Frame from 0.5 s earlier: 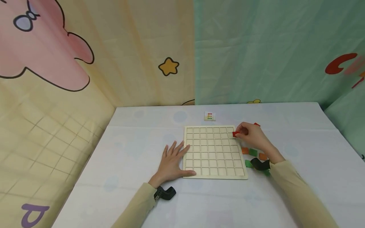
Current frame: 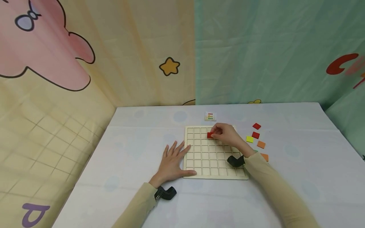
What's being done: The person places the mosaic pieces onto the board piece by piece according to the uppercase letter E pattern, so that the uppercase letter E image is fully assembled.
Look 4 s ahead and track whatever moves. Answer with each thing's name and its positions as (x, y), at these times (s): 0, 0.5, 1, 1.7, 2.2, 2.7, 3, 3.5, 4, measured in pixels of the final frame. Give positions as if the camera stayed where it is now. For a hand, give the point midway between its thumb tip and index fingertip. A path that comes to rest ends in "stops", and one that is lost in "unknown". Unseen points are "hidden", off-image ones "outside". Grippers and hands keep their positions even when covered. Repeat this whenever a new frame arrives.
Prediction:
red square tile: (257, 126) (257, 126) (257, 126) (257, 126) (257, 126) (256, 126) (257, 126) (257, 126) (240, 128)
right hand: (211, 135) (205, 134) (204, 135) (206, 136) (233, 130) (258, 126) (257, 127) (256, 128) (238, 130)

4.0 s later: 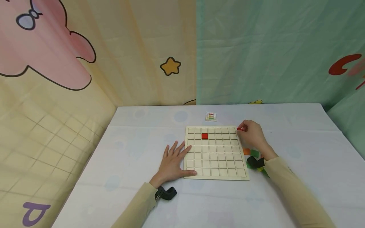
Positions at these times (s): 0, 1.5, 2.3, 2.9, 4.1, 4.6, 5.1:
red square tile: (241, 129) (212, 136) stops
red square tile: (257, 136) (257, 136) (257, 136) (257, 135) (258, 135) (236, 134) (220, 136)
right hand: (239, 131) (213, 136) (229, 135) (256, 136) (257, 137) (235, 135) (220, 135)

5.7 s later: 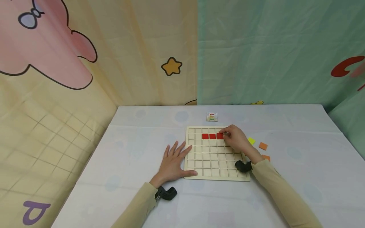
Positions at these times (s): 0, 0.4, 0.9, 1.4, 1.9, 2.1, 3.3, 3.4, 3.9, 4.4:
yellow square tile: (252, 141) (252, 141) (251, 141) (251, 140) (251, 141) (251, 141) (216, 140) (213, 141) (206, 142) (207, 143)
right hand: (221, 135) (221, 136) (226, 138) (250, 141) (252, 143) (252, 143) (217, 141) (212, 142) (207, 142) (208, 142)

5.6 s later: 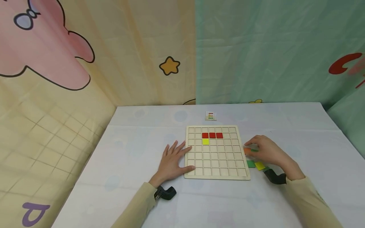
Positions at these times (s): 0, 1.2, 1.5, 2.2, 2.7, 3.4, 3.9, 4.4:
orange square tile: (247, 151) (247, 149) (228, 152) (206, 148) stops
right hand: (245, 152) (244, 152) (226, 154) (205, 149) (206, 150) (225, 146) (251, 142) (261, 145)

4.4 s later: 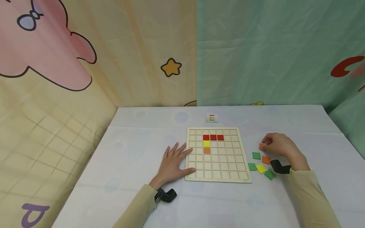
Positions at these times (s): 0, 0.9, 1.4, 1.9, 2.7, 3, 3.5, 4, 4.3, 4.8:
orange square tile: (262, 146) (249, 139) (223, 148) (215, 150) stops
orange square tile: (266, 160) (266, 160) (266, 160) (266, 160) (266, 160) (266, 160) (266, 160) (265, 159) (265, 159) (263, 150)
right hand: (262, 147) (246, 142) (222, 150) (214, 151) (218, 152) (236, 150) (263, 159) (265, 162) (265, 161) (259, 154)

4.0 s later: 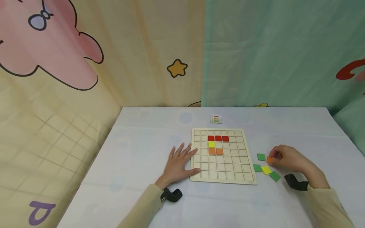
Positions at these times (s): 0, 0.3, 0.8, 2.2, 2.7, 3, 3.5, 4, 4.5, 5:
orange square tile: (270, 160) (270, 160) (268, 152) (228, 152) stops
right hand: (270, 163) (270, 163) (265, 156) (228, 152) (229, 153) (242, 152) (263, 165) (268, 170) (265, 168) (265, 165)

